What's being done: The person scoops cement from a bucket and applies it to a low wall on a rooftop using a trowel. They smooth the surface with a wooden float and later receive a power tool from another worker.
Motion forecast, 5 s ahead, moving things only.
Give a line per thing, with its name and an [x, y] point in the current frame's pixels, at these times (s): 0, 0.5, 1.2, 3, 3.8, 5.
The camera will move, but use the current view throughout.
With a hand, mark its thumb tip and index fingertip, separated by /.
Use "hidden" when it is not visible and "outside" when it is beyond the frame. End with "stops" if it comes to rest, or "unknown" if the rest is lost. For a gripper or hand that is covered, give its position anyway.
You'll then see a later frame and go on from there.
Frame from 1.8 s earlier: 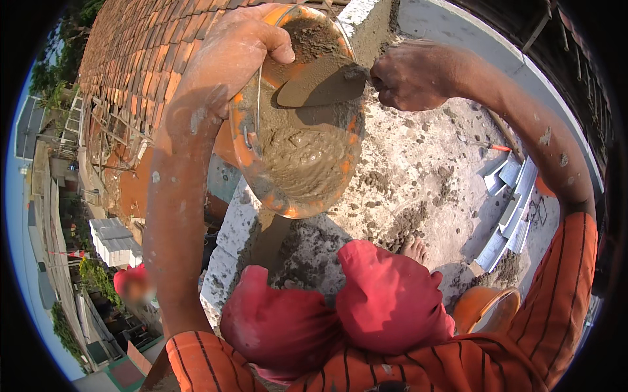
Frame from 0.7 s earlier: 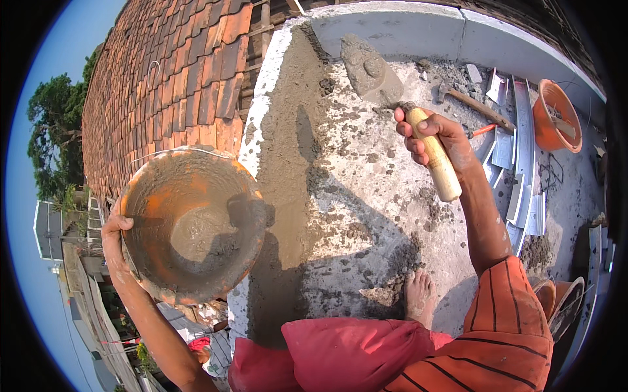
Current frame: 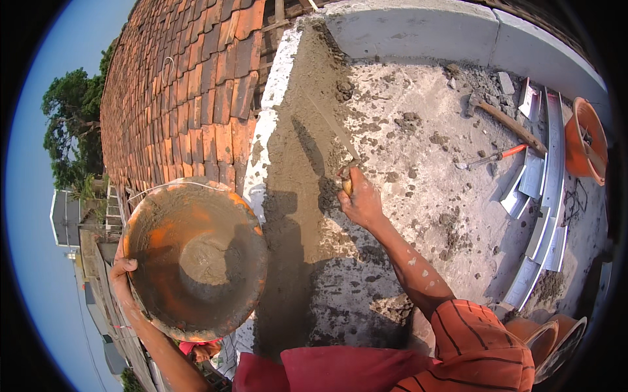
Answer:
orange cement bucket: [195, 260] [196, 261] hidden [237, 236] [205, 262] [185, 257]
wooden-handled trowel: [345, 152] [347, 95] [370, 106] hidden [269, 273] [355, 117]
right hand: [341, 188]/[343, 168] [330, 97]/[331, 100] [379, 118]/[358, 112] [291, 262]/[311, 251] [286, 291]/[288, 286] [338, 133]/[341, 127]

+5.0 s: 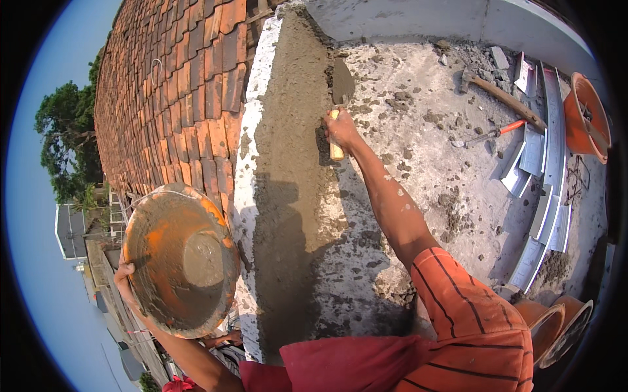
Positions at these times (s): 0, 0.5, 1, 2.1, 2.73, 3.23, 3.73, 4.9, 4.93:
orange cement bucket: [182, 261] [182, 255] [184, 254] [236, 247] [442, 187] [435, 188] [538, 211] [582, 263] [582, 263]
wooden-handled trowel: [339, 103] [307, 121] [464, 59] [463, 170] [498, 335] [491, 305] [456, 295] [457, 304] [457, 304]
left hand: [133, 265]/[138, 230] [131, 261]/[140, 226] [130, 255]/[140, 220] [164, 216]/[159, 179] [392, 195]/[397, 173] [388, 213]/[396, 197] [513, 251]/[511, 220] [414, 166]/[411, 160] [422, 171]/[420, 160]
right hand: [323, 120]/[326, 114] [295, 150]/[293, 140] [418, 66]/[430, 52] [444, 198]/[443, 178] [440, 376]/[461, 351] [459, 330]/[470, 316] [454, 317]/[465, 301] [502, 292]/[511, 262] [525, 267]/[535, 232]

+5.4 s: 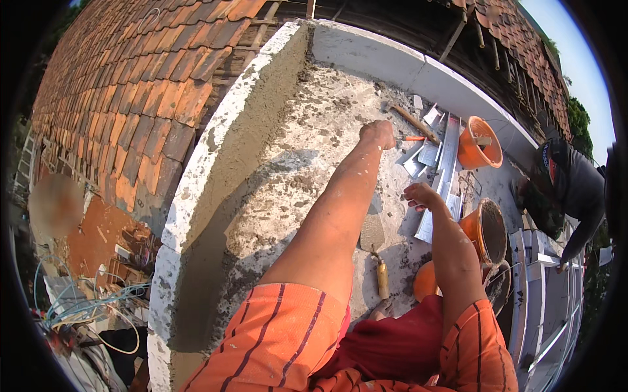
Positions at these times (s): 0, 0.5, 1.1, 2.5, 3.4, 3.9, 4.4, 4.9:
red power drill with bundled cable: hidden hidden hidden [90, 369] [80, 370] hidden [87, 373] [103, 386]
left hand: [385, 143]/[382, 136] [361, 135]/[364, 112] [363, 202]/[369, 178] unknown
right hand: [404, 196]/[403, 193] [375, 164]/[370, 161] [368, 163]/[365, 162] [325, 156]/[324, 153] [329, 156]/[328, 155] stops

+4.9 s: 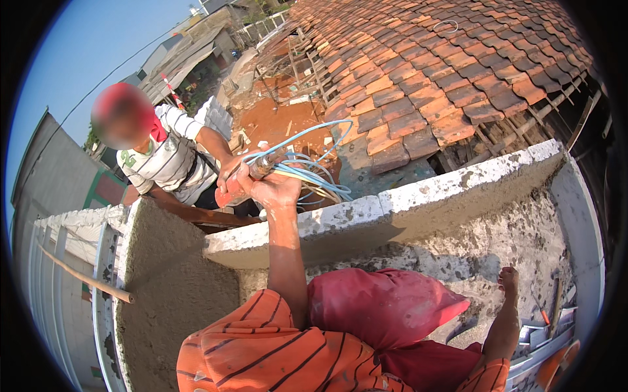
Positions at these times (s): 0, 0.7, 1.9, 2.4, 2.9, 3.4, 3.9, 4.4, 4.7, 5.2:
red power drill with bundled cable: [243, 182] [213, 155] [61, 134] [78, 158] [81, 158] [73, 145] hidden hidden hidden hidden
left hand: [240, 165]/[260, 148] [194, 151]/[199, 138] [101, 77]/[109, 93] [103, 104]/[111, 110] [109, 94]/[115, 98] [111, 77]/[115, 80] outside outside outside unknown
right hand: [503, 272]/[503, 269] [504, 264]/[503, 262] [500, 255]/[500, 251] [493, 251]/[491, 248] [494, 251]/[493, 246] [495, 252]/[495, 248] [511, 256]/[511, 252] [513, 252]/[515, 247] [523, 291]/[524, 285] unknown

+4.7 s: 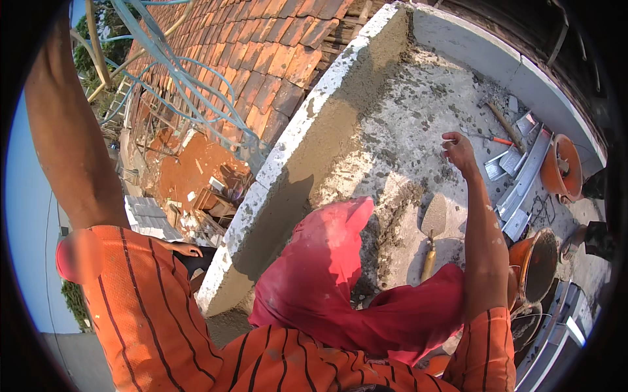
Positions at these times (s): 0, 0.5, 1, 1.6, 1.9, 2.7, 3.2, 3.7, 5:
red power drill with bundled cable: hidden hidden hidden hidden hidden [328, 345] [332, 363] [342, 340] [348, 335]
right hand: [444, 144]/[443, 138] [516, 340]/[514, 333] [600, 246]/[597, 246] [408, 345]/[403, 319] [362, 383]/[363, 346] [529, 363]/[527, 351] [504, 362]/[502, 362] [511, 350]/[508, 348] [499, 232]/[500, 225]

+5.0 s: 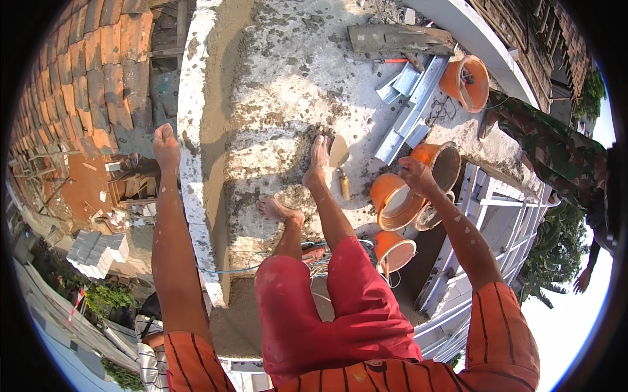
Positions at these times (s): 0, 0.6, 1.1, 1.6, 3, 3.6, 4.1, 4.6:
long wooden float: [400, 40] hidden hidden hidden [223, 197] [236, 275] stops
right hand: [402, 171]/[403, 160] [321, 130]/[324, 137] [305, 136]/[314, 135] [273, 141]/[279, 130] [257, 158]/[258, 153] [183, 116]/[184, 97] [98, 253]/[88, 236] [98, 282]/[93, 272]

